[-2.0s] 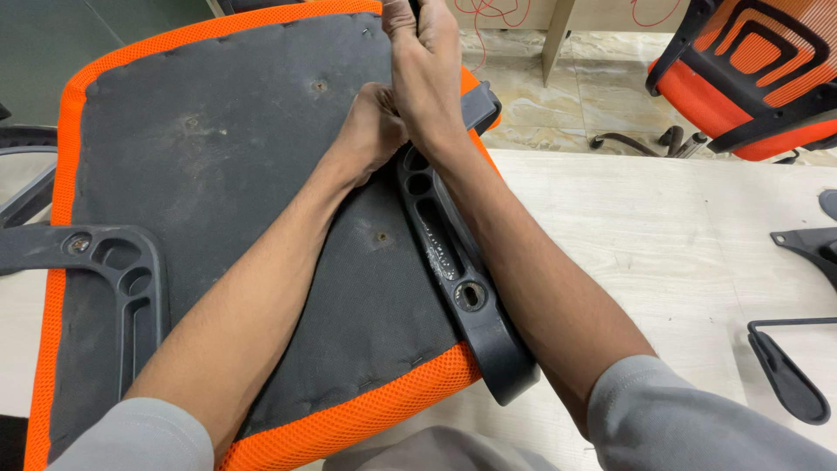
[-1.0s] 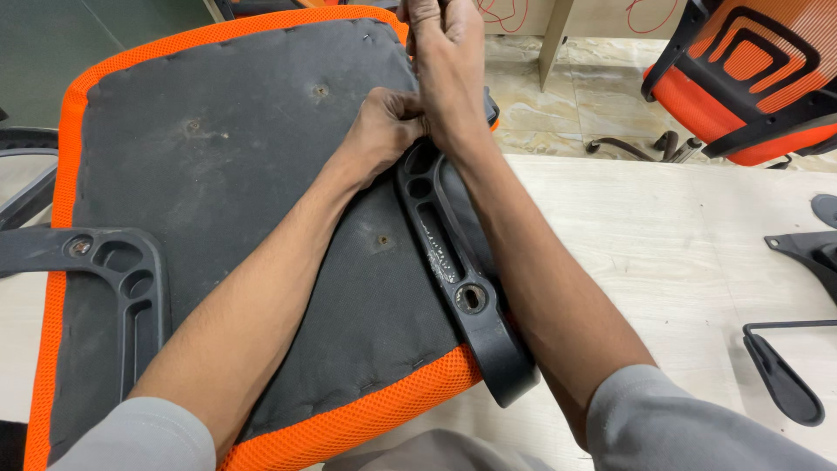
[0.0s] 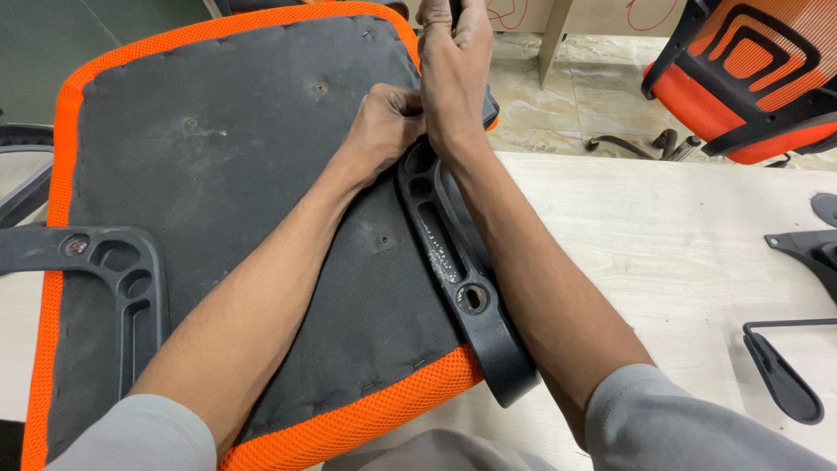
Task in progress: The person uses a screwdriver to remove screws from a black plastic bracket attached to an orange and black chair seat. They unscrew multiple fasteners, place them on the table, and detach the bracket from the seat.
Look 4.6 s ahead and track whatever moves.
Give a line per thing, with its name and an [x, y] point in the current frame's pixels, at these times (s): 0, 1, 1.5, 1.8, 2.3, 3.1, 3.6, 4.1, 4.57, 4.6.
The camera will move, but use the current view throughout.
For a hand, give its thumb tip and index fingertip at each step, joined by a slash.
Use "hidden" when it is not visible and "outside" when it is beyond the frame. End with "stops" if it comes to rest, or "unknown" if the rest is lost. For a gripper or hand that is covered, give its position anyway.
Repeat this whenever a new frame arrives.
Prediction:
black-handled screwdriver: [454, 16] [439, 19] [450, 20] [419, 41] [450, 17] [399, 38] [403, 37] [425, 21] [424, 30] [424, 29]
left hand: [436, 116]/[447, 114] [437, 125]/[443, 118] [433, 127]/[443, 127] [444, 128]/[448, 122] [432, 127]/[444, 123] [441, 133]/[443, 127] [443, 127]/[445, 122] [429, 131]/[429, 136] [426, 125]/[429, 129] [422, 126]/[422, 134]
right hand: outside/[428, 13] outside/[415, 31] [431, 7]/[416, 19] outside/[408, 29] outside/[434, 45] [411, 14]/[397, 39] [399, 9]/[403, 38] [397, 3]/[395, 40] [406, 0]/[414, 42] [406, 3]/[416, 44]

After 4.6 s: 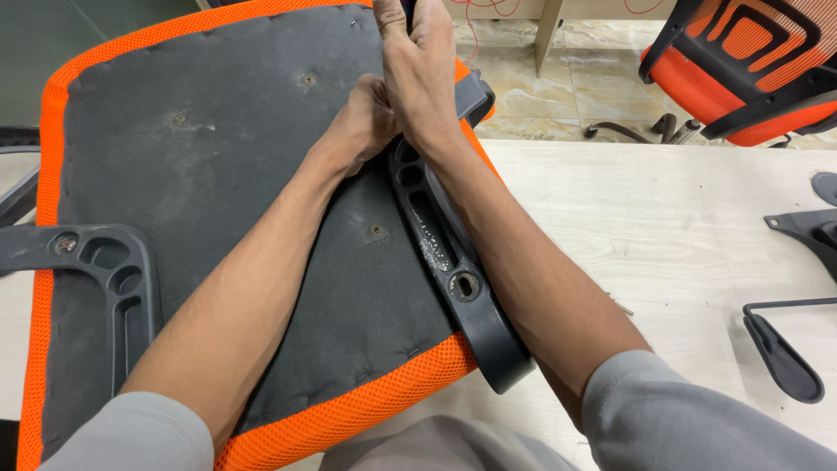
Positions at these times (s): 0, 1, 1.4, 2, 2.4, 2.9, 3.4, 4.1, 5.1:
black-handled screwdriver: [408, 13] [400, 27] [405, 32] [399, 31] [395, 30] hidden hidden hidden [379, 24]
left hand: [411, 114]/[412, 123] [440, 115]/[440, 107] [429, 104]/[439, 97] [422, 106]/[430, 105] [417, 112]/[427, 107] [422, 109]/[431, 111] [412, 117]/[420, 117] [409, 113]/[415, 118] [429, 117]/[430, 113]
right hand: outside/[401, 29] [396, 19]/[410, 40] [408, 7]/[417, 32] [395, 2]/[394, 40] [387, 3]/[394, 37] outside/[406, 45] outside/[413, 42] outside/[411, 34] [379, 12]/[381, 34]

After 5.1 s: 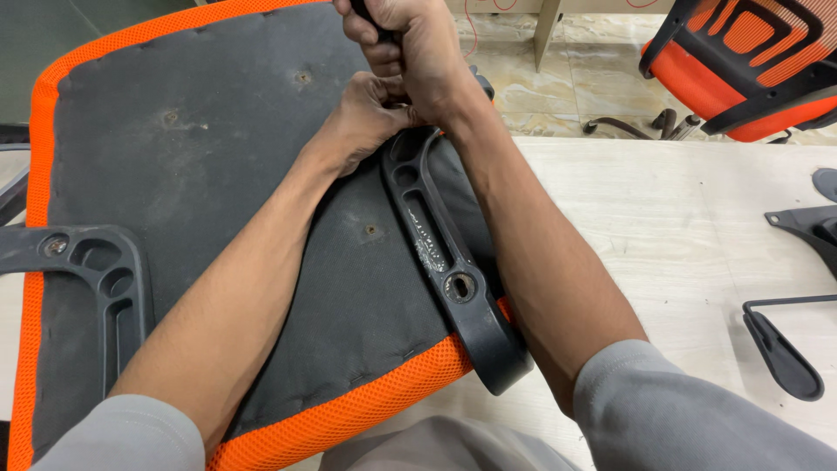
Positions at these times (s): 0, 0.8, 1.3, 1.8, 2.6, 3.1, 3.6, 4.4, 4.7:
black-handled screwdriver: [374, 21] outside [408, 17] outside [393, 3] outside outside outside outside
left hand: [426, 115]/[427, 111] [429, 102]/[436, 90] [427, 103]/[433, 105] [416, 111]/[429, 106] [425, 116]/[430, 110] [421, 120]/[426, 110] [422, 123]/[426, 116] [403, 112]/[410, 118] [422, 111]/[430, 109]
right hand: [374, 9]/[376, 31] outside/[402, 2] outside outside/[378, 4] outside outside outside/[370, 4] outside outside

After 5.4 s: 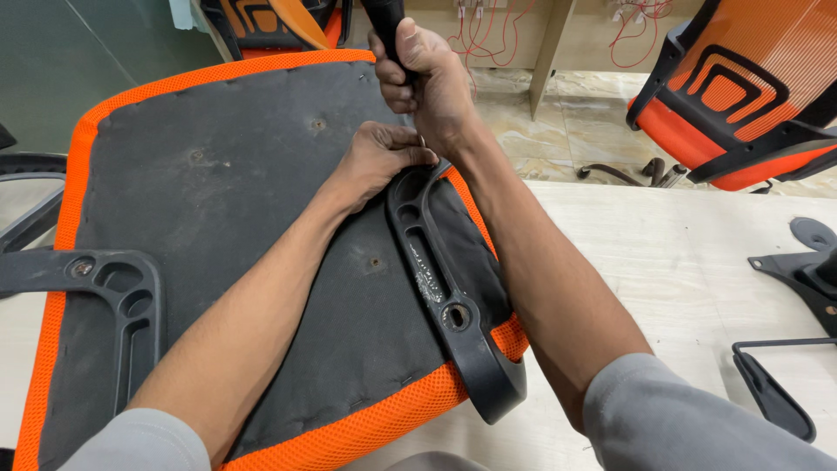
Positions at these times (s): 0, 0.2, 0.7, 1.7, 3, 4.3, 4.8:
black-handled screwdriver: [392, 39] [399, 25] [402, 34] [386, 80] [398, 21] outside [411, 34]
left hand: [429, 156]/[431, 157] [420, 147]/[428, 152] [428, 153]/[435, 149] [426, 158]/[430, 147] [427, 147]/[423, 156] [430, 125]/[440, 129] [435, 133]/[441, 133]
right hand: [410, 7]/[387, 52] [408, 2]/[386, 38] [384, 15]/[381, 34] [389, 47]/[387, 78] [361, 9]/[384, 30] outside outside

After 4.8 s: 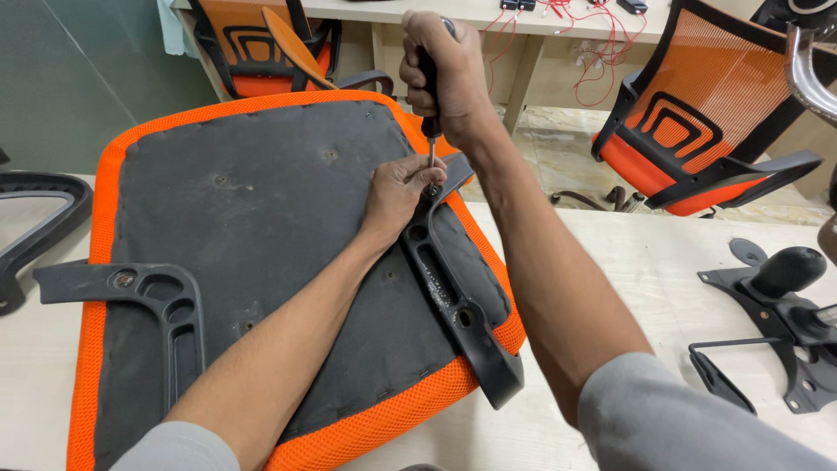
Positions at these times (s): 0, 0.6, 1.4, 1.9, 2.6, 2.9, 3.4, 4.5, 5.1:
black-handled screwdriver: [430, 98] [423, 100] [388, 115] [412, 110] [429, 98] [423, 99] [417, 104] [400, 106] [390, 110]
left hand: [440, 170]/[445, 170] [436, 178]/[438, 176] [432, 182]/[434, 183] [434, 181]/[438, 180] [431, 174]/[436, 176] [432, 191]/[429, 171] [432, 159]/[439, 163] [429, 176]/[430, 176] [427, 181]/[429, 182]
right hand: [419, 16]/[427, 56] [398, 11]/[402, 47] [344, 35]/[366, 76] [369, 12]/[391, 64] [421, 5]/[417, 51] outside/[410, 38] [392, 13]/[392, 48] [376, 17]/[383, 66] [354, 26]/[360, 64]

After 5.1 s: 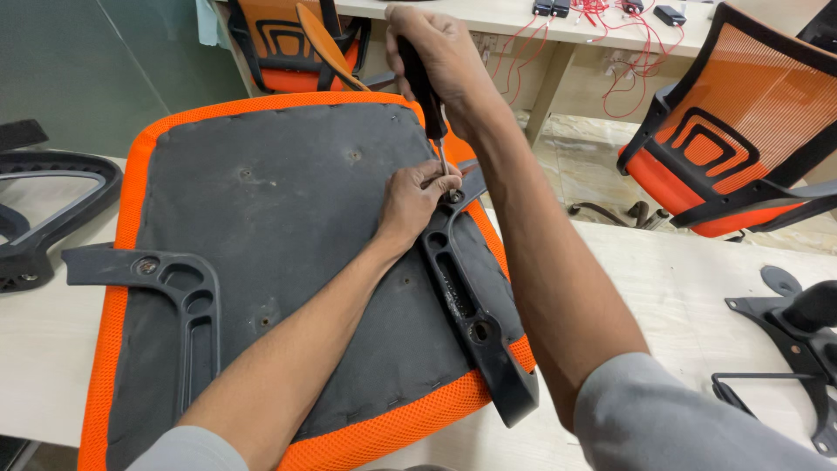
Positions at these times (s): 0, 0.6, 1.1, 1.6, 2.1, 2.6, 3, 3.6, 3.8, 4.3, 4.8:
black-handled screwdriver: [426, 102] [432, 89] [432, 106] [420, 97] [461, 80] [454, 37] [464, 83] [441, 88] [472, 40] [463, 54] [478, 70]
left hand: [456, 178]/[457, 180] [455, 179]/[456, 178] [460, 177]/[456, 175] [457, 171]/[458, 176] [459, 164]/[461, 170] [457, 168]/[459, 176] [465, 175]/[465, 175] [460, 173]/[460, 175] [457, 167]/[457, 164] [465, 184]/[453, 166] [467, 218]/[450, 161]
right hand: [397, 9]/[399, 50] outside/[403, 42] [395, 27]/[400, 69] outside/[391, 43] outside/[453, 24] outside/[435, 36] outside/[442, 38] [451, 3]/[427, 60] outside/[443, 29] [432, 32]/[442, 55] [433, 41]/[446, 66]

